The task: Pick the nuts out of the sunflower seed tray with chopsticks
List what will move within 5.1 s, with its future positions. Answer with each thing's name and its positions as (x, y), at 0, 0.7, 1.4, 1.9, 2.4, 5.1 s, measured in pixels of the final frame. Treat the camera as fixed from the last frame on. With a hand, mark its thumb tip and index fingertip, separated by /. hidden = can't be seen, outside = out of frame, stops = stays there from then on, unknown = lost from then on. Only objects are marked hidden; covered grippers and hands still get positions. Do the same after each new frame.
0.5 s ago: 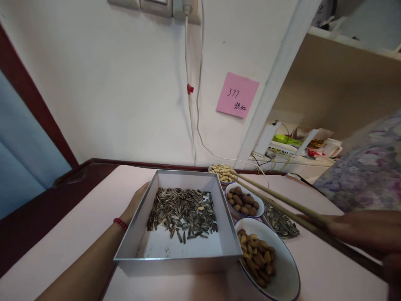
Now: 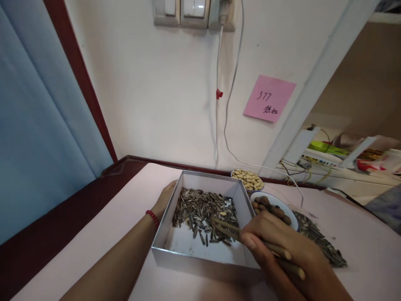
wooden chopsticks: (254, 242) (237, 238) hidden hidden (263, 235) (276, 251)
right hand: (249, 233)/(250, 255) (234, 228)/(238, 248) unknown

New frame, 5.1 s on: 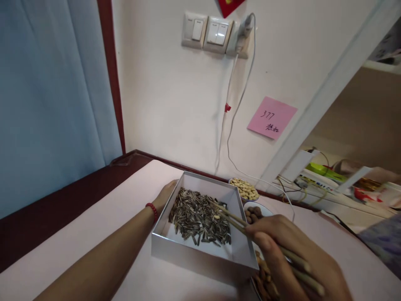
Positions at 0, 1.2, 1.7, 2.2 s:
right hand: (256, 234)/(244, 237) (243, 230)/(235, 239) unknown

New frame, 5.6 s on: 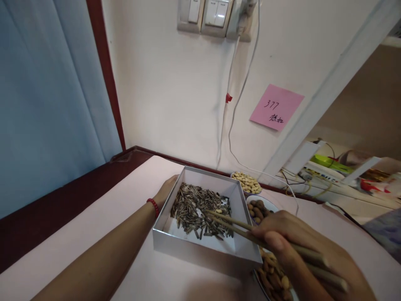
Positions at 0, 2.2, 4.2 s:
wooden chopsticks: (260, 235) (279, 231) (247, 235)
right hand: (268, 235)/(257, 248) (269, 228)/(256, 235) (244, 231)/(235, 246)

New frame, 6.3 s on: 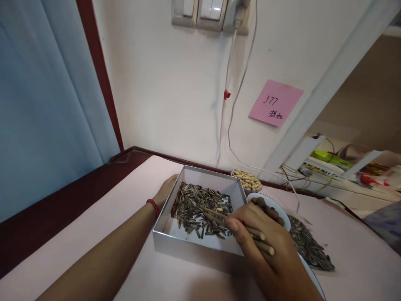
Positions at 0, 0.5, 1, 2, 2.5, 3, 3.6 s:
wooden chopsticks: (237, 228) (228, 226) (228, 225) (250, 225) (255, 228) (262, 233) (233, 224)
right hand: (233, 219)/(230, 236) (227, 214)/(227, 234) (223, 215)/(223, 234) (254, 222)/(244, 234) unknown

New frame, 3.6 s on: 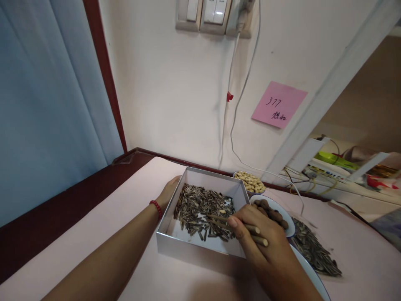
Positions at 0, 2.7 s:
wooden chopsticks: (237, 227) (302, 235)
right hand: (233, 217)/(238, 241) (313, 236)/(296, 246)

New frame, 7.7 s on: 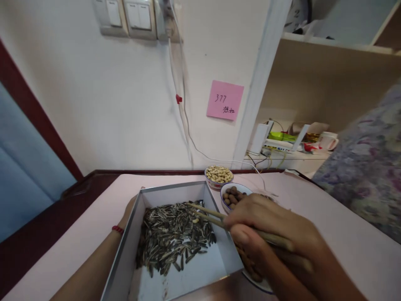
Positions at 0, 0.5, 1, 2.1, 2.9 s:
wooden chopsticks: (238, 227) (207, 215) (214, 209) (237, 203) (252, 176)
pale peanut: (195, 221) (195, 221) hidden (190, 196) hidden
right hand: (232, 224)/(230, 242) (196, 210)/(196, 219) (208, 202)/(211, 218) (237, 193)/(235, 209) (250, 170)/(248, 177)

